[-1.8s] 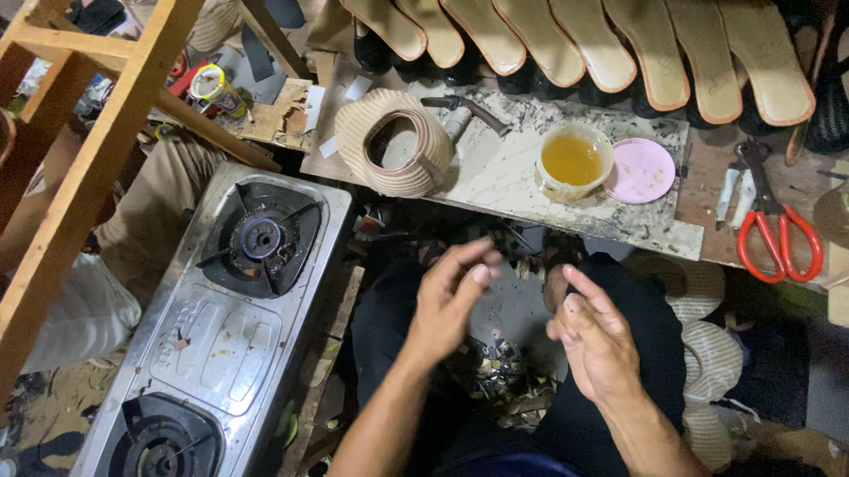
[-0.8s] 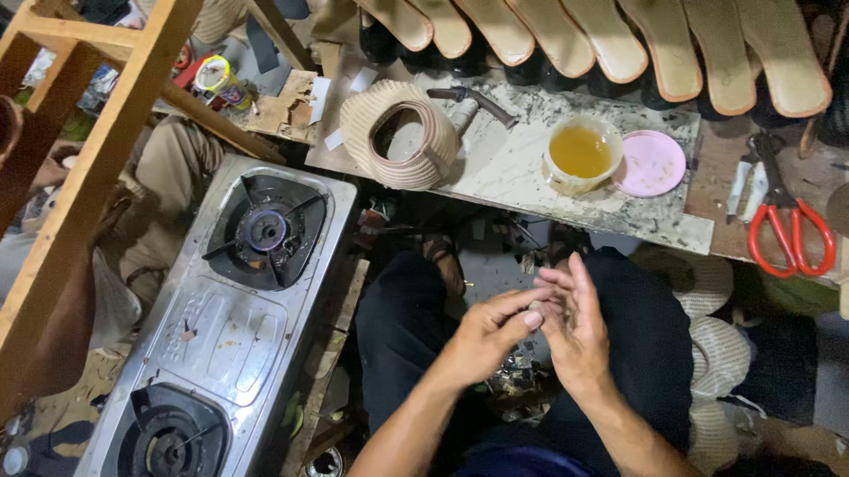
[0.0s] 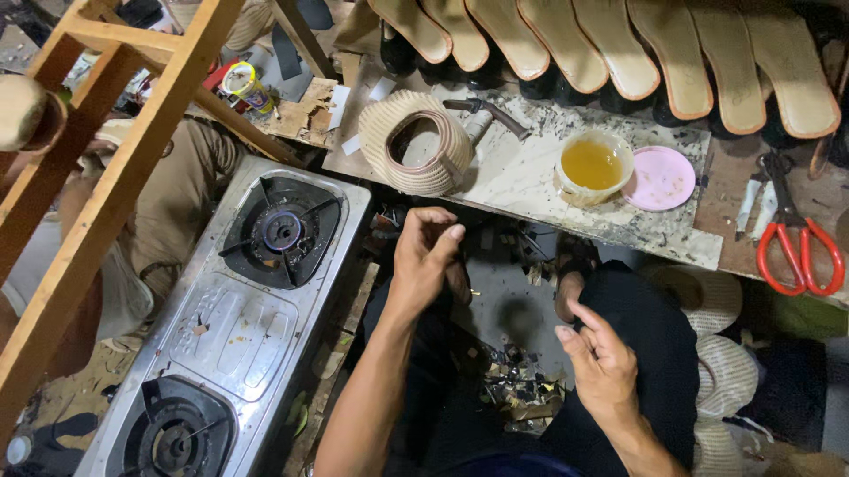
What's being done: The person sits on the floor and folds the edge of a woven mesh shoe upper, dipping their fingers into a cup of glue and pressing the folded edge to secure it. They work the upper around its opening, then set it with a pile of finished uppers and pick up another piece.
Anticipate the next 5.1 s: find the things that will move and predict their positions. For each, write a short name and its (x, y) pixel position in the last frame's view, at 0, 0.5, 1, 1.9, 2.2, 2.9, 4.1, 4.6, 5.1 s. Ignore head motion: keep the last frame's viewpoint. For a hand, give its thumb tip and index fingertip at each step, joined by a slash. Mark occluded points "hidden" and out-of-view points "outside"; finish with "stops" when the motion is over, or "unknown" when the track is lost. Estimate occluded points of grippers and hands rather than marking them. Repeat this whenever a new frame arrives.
cream woven mesh shoe upper with brown tab: (414, 142) (414, 142) (415, 141) (443, 91) (367, 281) (415, 380) (457, 389) (469, 383) (450, 372)
left hand: (452, 226)/(446, 229) (408, 203)/(464, 229) (446, 192)/(449, 193) (381, 173)/(392, 187) (420, 241)/(394, 241) (474, 303)/(488, 309) (500, 305)/(511, 294) (486, 296)/(499, 284) (459, 296)/(473, 289)
right hand: (562, 333)/(573, 305) (562, 337)/(560, 312) (539, 356)/(541, 330) (537, 358)/(537, 333) (562, 322)/(566, 297) (574, 203)/(590, 156) (554, 336)/(531, 325) (571, 300)/(550, 291) (572, 206)/(594, 177)

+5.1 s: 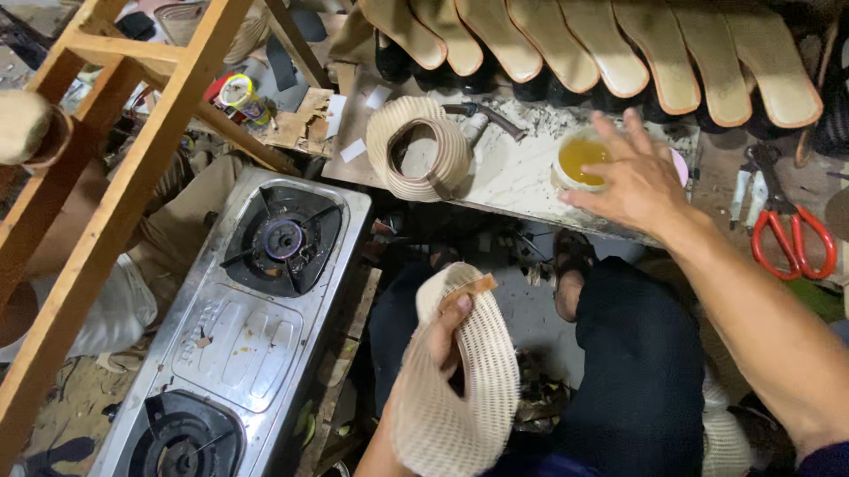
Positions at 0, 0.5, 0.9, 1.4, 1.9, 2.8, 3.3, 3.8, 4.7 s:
cream woven mesh shoe upper with brown tab: (458, 374) (503, 358) (500, 363) (485, 340) (486, 359) (493, 357) (465, 359) stops
left hand: (462, 298)/(475, 291) (494, 297)/(507, 286) (498, 295)/(512, 284) (466, 283)/(470, 257) (475, 293)/(484, 276) (481, 290)/(487, 267) (477, 287)/(493, 287) (481, 290)/(494, 286) (474, 285)/(489, 282)
right hand: (570, 204)/(589, 176) (551, 329)/(527, 299) (563, 316)/(534, 300) (574, 215)/(575, 187) (576, 246)/(579, 237) (556, 328)/(533, 320) (559, 214)/(564, 189) (567, 284)/(563, 268) (553, 338)/(539, 316)

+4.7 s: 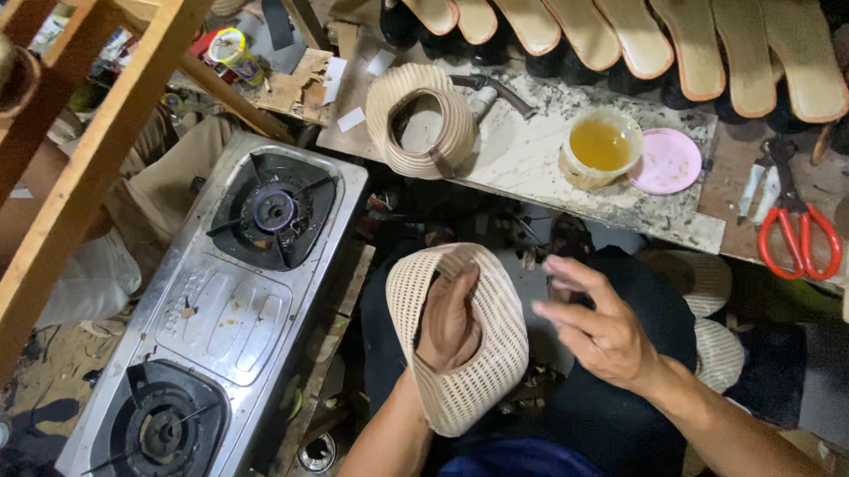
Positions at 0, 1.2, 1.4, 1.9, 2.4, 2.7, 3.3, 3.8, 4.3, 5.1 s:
cream woven mesh shoe upper with brown tab: (462, 339) (475, 342) (472, 351) (466, 354) (448, 347) (459, 345) (459, 352) (446, 344) (455, 355) (457, 364)
left hand: (471, 267)/(487, 265) (494, 293)/(512, 291) (494, 299)/(513, 300) (498, 309)/(514, 315) (471, 307)/(491, 311) (487, 308)/(509, 313) (495, 314)/(514, 321) (474, 293)/(495, 297) (502, 318)/(512, 318) (504, 334)/(523, 316)
right hand: (548, 325)/(536, 302) (559, 304)/(529, 281) (554, 298)/(518, 287) (544, 291)/(538, 255) (585, 183)/(600, 175) (555, 336)/(529, 312) (560, 337)/(534, 324) (556, 330)/(534, 324) (559, 226)/(560, 206) (556, 323)/(529, 301)

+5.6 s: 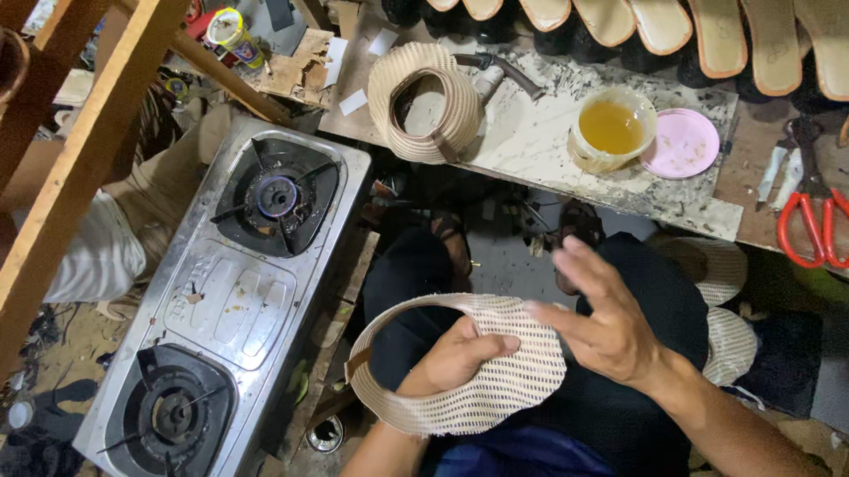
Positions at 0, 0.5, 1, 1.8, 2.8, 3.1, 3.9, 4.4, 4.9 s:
cream woven mesh shoe upper with brown tab: (462, 367) (469, 354) (475, 372) (469, 362) (477, 340) (477, 346) (485, 355) (483, 341) (484, 333)
left hand: (515, 342)/(537, 328) (481, 287)/(500, 275) (506, 317)/(519, 312) (477, 299)/(494, 282) (476, 284)/(488, 284) (478, 297)/(488, 280) (498, 298)/(509, 283) (480, 285)/(491, 269) (503, 293)/(514, 299)
right hand: (549, 312)/(528, 304) (556, 297)/(535, 271) (559, 296)/(517, 285) (548, 261)/(544, 230) (593, 168)/(611, 132) (577, 242)/(577, 227) (563, 297)/(537, 281) (550, 312)/(539, 282) (588, 166)/(607, 116)

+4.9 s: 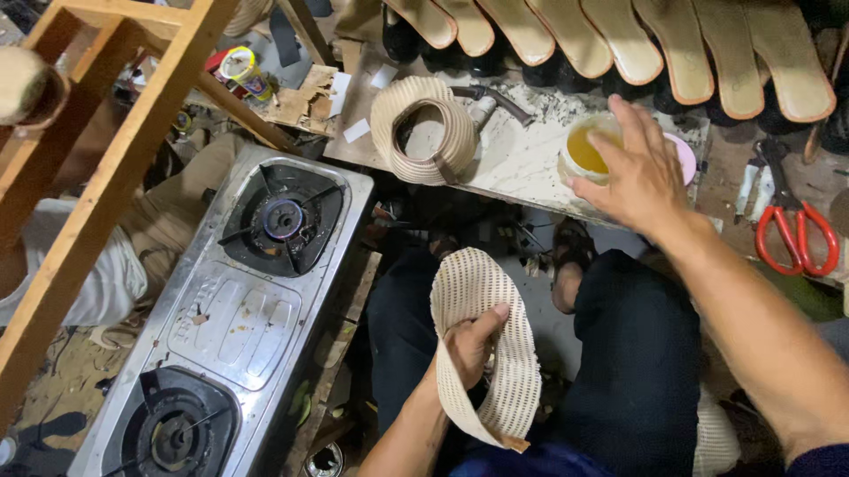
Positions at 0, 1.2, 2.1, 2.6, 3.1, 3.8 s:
cream woven mesh shoe upper with brown tab: (486, 347) (495, 357) (475, 335) (473, 332) (481, 333) (467, 339)
right hand: (578, 185)/(593, 139) (558, 318)/(533, 305) (578, 213)/(588, 179) (544, 317)/(530, 282) (559, 320)/(538, 308) (546, 297)/(543, 250)

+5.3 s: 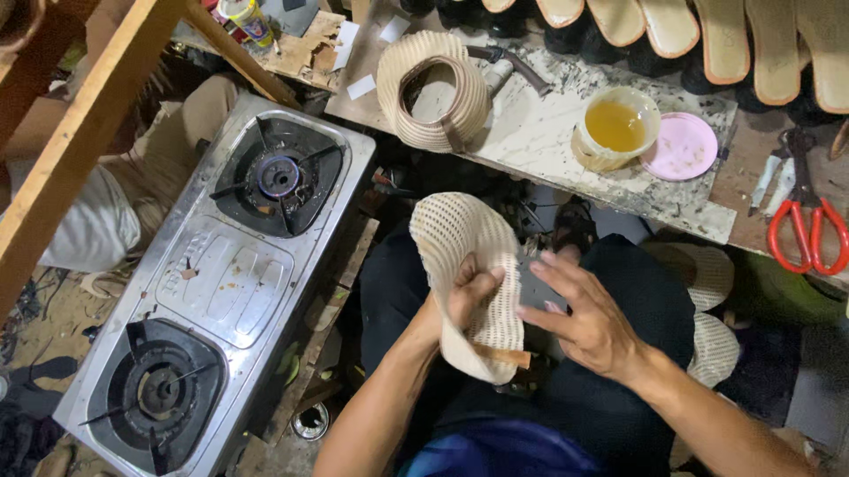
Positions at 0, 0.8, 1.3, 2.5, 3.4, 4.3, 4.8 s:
cream woven mesh shoe upper with brown tab: (470, 285) (439, 324) (464, 290) (468, 334) (641, 307) hidden hidden
left hand: (500, 271)/(511, 267) (482, 281)/(489, 271) (491, 280)/(503, 263) (503, 296)/(504, 276) (529, 323)/(535, 310) (577, 367)/(585, 365) (584, 374)/(592, 376)
right hand: (551, 317)/(521, 309) (597, 171)/(616, 154) (540, 305)/(518, 273) (567, 288)/(548, 278) (697, 391)/(768, 374) (728, 269)/(754, 265) (702, 293)/(739, 279)

